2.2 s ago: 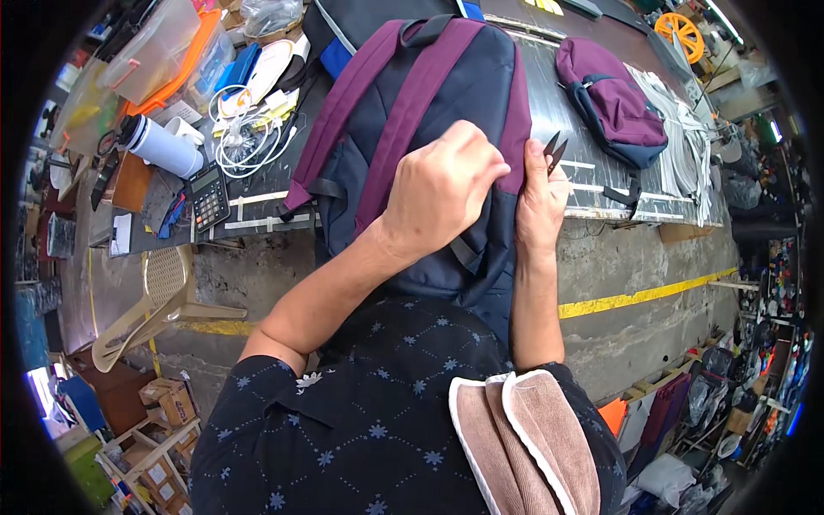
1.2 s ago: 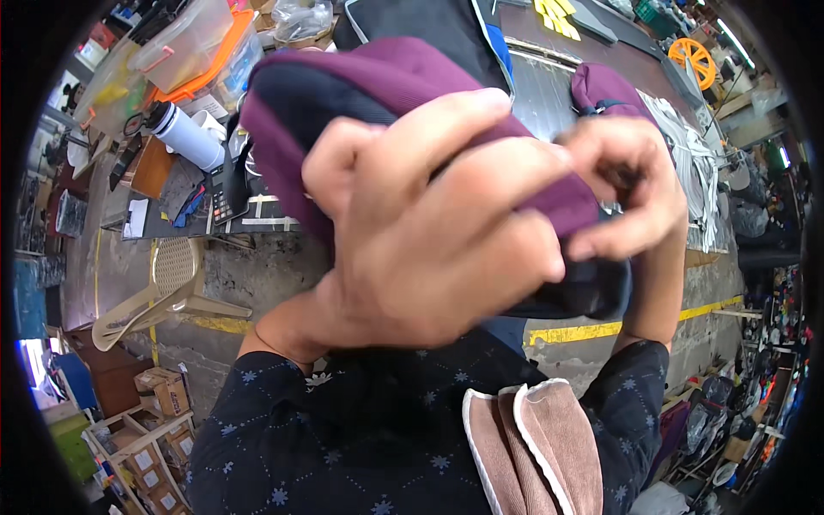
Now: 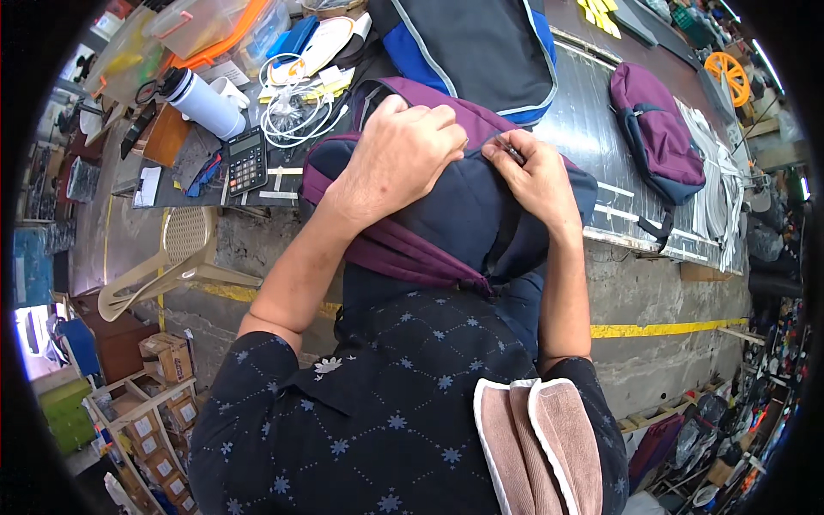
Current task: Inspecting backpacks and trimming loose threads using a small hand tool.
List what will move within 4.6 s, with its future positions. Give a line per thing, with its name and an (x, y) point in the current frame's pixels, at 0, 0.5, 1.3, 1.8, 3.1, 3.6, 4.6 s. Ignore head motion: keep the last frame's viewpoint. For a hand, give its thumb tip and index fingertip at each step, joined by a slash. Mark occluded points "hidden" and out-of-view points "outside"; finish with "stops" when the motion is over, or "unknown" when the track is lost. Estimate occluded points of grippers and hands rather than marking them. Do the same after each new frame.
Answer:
small black thread snips: (512, 152) (494, 183) (498, 174) (499, 173) (493, 169) (497, 167) (542, 175)
left hand: (460, 153)/(450, 144) (453, 134)/(448, 138) (433, 118)/(432, 119) (445, 149)/(440, 142) (444, 149)/(440, 150) (441, 144)/(439, 146) (339, 70)/(353, 97)
right hand: (487, 148)/(497, 149) (475, 171)/(488, 166) (477, 166)/(492, 156) (482, 163)/(492, 150) (471, 168)/(484, 161) (470, 168)/(482, 159) (512, 177)/(520, 184)

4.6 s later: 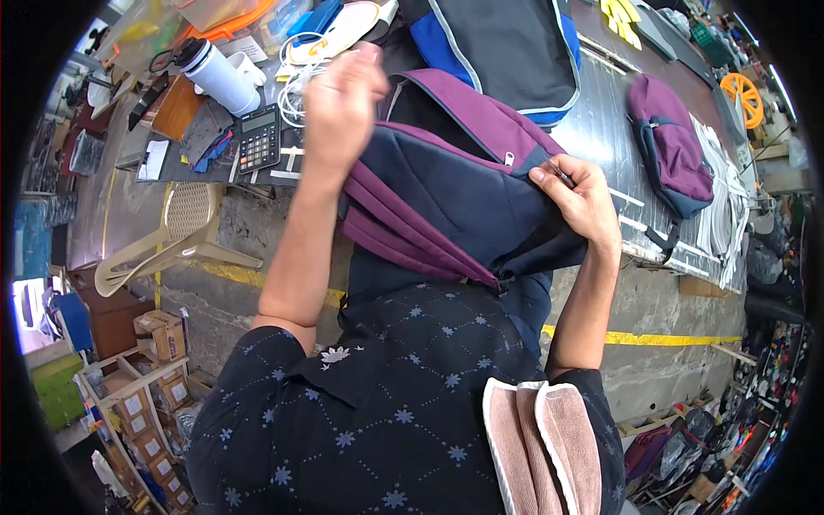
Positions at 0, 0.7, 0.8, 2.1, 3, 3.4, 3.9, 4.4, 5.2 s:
purple and navy backpack: (466, 187) (487, 188) (487, 187) (483, 187) (487, 182) (480, 188) stops
small black thread snips: (561, 176) (586, 190) (589, 194) hidden (582, 165) (494, 132) (495, 135) (472, 139) (453, 132)
left hand: (372, 51)/(381, 81) (404, 128)/(410, 121) (410, 131)/(414, 120) (409, 103)/(401, 84) (460, 144)/(440, 120) (446, 143)/(425, 127) (429, 124)/(424, 115) (419, 102)/(414, 103) (421, 105)/(422, 104)
right hand: (531, 176)/(539, 184) (566, 184)/(564, 187) (569, 188)/(567, 192) (558, 186)/(556, 187) (565, 154)/(572, 148) (467, 130)/(468, 119) (483, 126)/(485, 117) (448, 129)/(455, 121) (434, 126)/(445, 118)

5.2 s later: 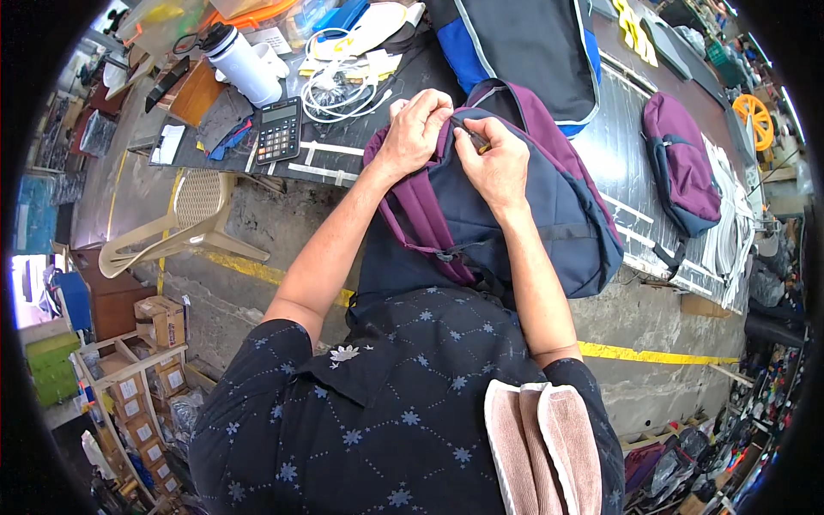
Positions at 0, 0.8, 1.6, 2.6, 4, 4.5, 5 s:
purple and navy backpack: (492, 196) (493, 197) (497, 206) (523, 192) (493, 149) stops
small black thread snips: (476, 139) hidden (544, 161) (643, 187) (628, 128) (578, 215) (555, 232)
left hand: (446, 110)/(447, 108) (385, 91)/(381, 96) (443, 135)/(453, 139) (423, 216)/(424, 196) (491, 211)/(488, 218) (494, 178)/(507, 192) (505, 185)/(520, 194)
right hand: (458, 132)/(469, 125) (506, 126)/(507, 119) (506, 176)/(529, 167) (603, 185)/(626, 187) (593, 100)/(610, 122) (557, 201)/(569, 184) (537, 218)/(549, 207)

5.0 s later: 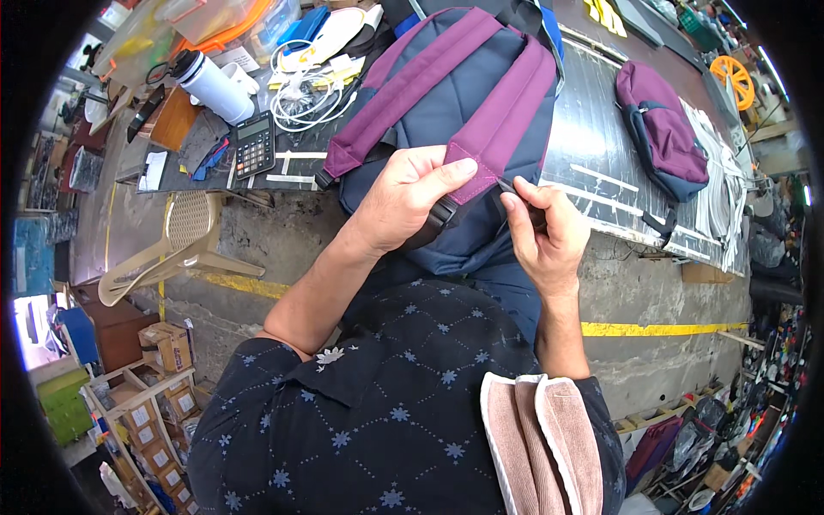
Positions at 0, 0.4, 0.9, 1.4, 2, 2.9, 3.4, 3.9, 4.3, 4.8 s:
small black thread snips: (525, 206) (539, 177) (540, 163) (508, 194) (520, 187) (485, 155) (484, 174) (499, 178) stops
left hand: (465, 164)/(483, 172) (457, 154)/(472, 160) (423, 147)/(430, 153) (446, 152)/(455, 150) (440, 152)/(449, 150) (421, 149)/(424, 151) (431, 152)/(438, 153) (437, 156)/(436, 158) (445, 161)/(448, 157) (438, 160)/(436, 154)
right hand: (505, 194)/(515, 182) (503, 180)/(530, 132) (506, 157)/(513, 141) (484, 189)/(500, 180) (485, 186)/(506, 154) (467, 149)/(478, 136) (458, 164)/(475, 151) (475, 169)/(488, 156) (473, 169)/(490, 162) (479, 165)/(492, 161)

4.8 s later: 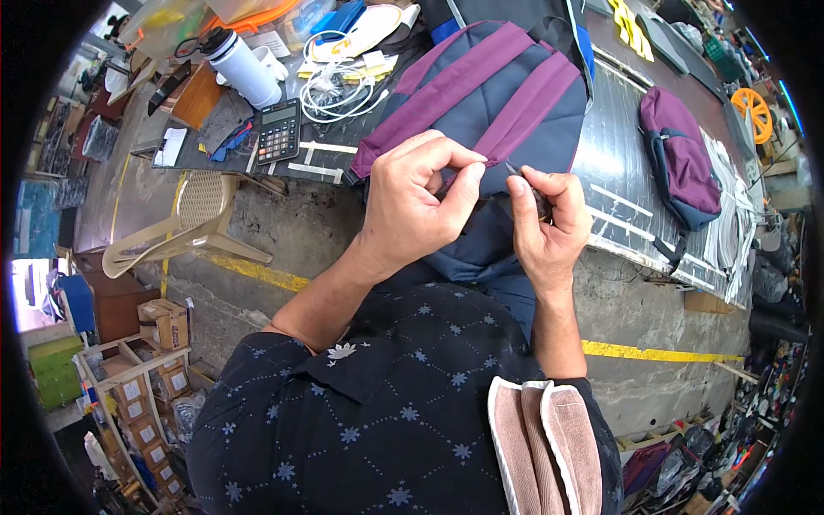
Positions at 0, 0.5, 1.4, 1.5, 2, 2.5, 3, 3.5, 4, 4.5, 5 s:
small black thread snips: (532, 193) (485, 202) (482, 173) (482, 181) hidden hidden hidden hidden (548, 201) (569, 188) (568, 186)
left hand: (473, 170)/(472, 164) (389, 92)/(398, 91) (401, 98)/(408, 94) (398, 100)/(405, 97) (385, 100)/(392, 96) (431, 149)/(438, 151) (411, 146)/(399, 110) (472, 247)/(475, 194) (472, 277)/(468, 265) (398, 227)/(420, 227) (409, 128)/(401, 127)
right hand: (510, 178)/(524, 176) (459, 205)/(465, 188) (448, 175)/(441, 164) (445, 178)/(441, 171) (618, 165)/(612, 165) (647, 336)/(642, 351) (629, 333)/(621, 343) (603, 189)/(595, 209) (523, 181)/(540, 201) (544, 171)/(556, 192) (545, 169)/(555, 190)

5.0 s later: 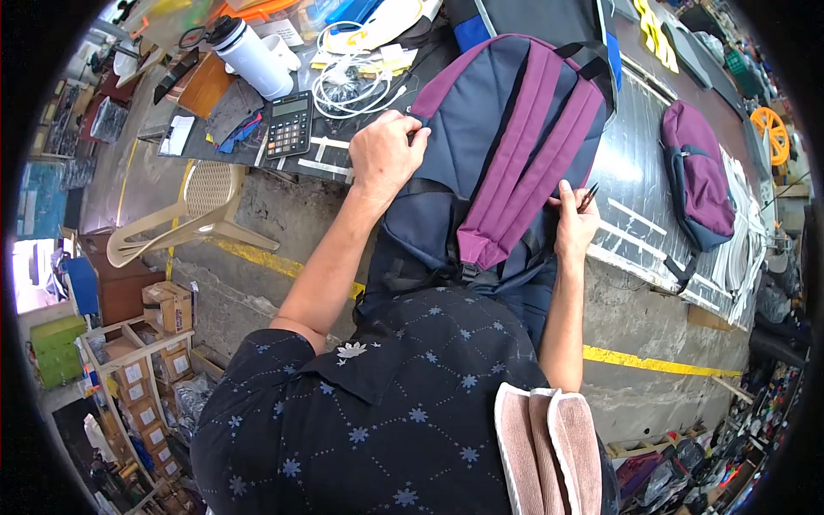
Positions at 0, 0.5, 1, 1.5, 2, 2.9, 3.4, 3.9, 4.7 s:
purple and navy backpack: (492, 157) (494, 156) (495, 154) (491, 156) (486, 159) (518, 165) (536, 171) (536, 175) (615, 81)
small black thread snips: (586, 200) (586, 198) (500, 175) (443, 154) (461, 167) (601, 207) (530, 243) (509, 268) hidden
left hand: (426, 129)/(418, 127) (411, 119)/(415, 123) (404, 132)/(413, 132) (408, 133)/(417, 134) (345, 131)/(355, 139) (431, 126)/(415, 151) (480, 151)/(448, 169) (439, 163)/(440, 166) (575, 73)/(615, 57)
right hand: (563, 180)/(572, 202) (562, 180)/(571, 201) (484, 164)/(497, 160) (434, 155)/(447, 151) (430, 175)/(454, 140) (571, 178)/(579, 188) (493, 233)/(517, 206) (475, 253)/(493, 253) (662, 261)/(654, 246)

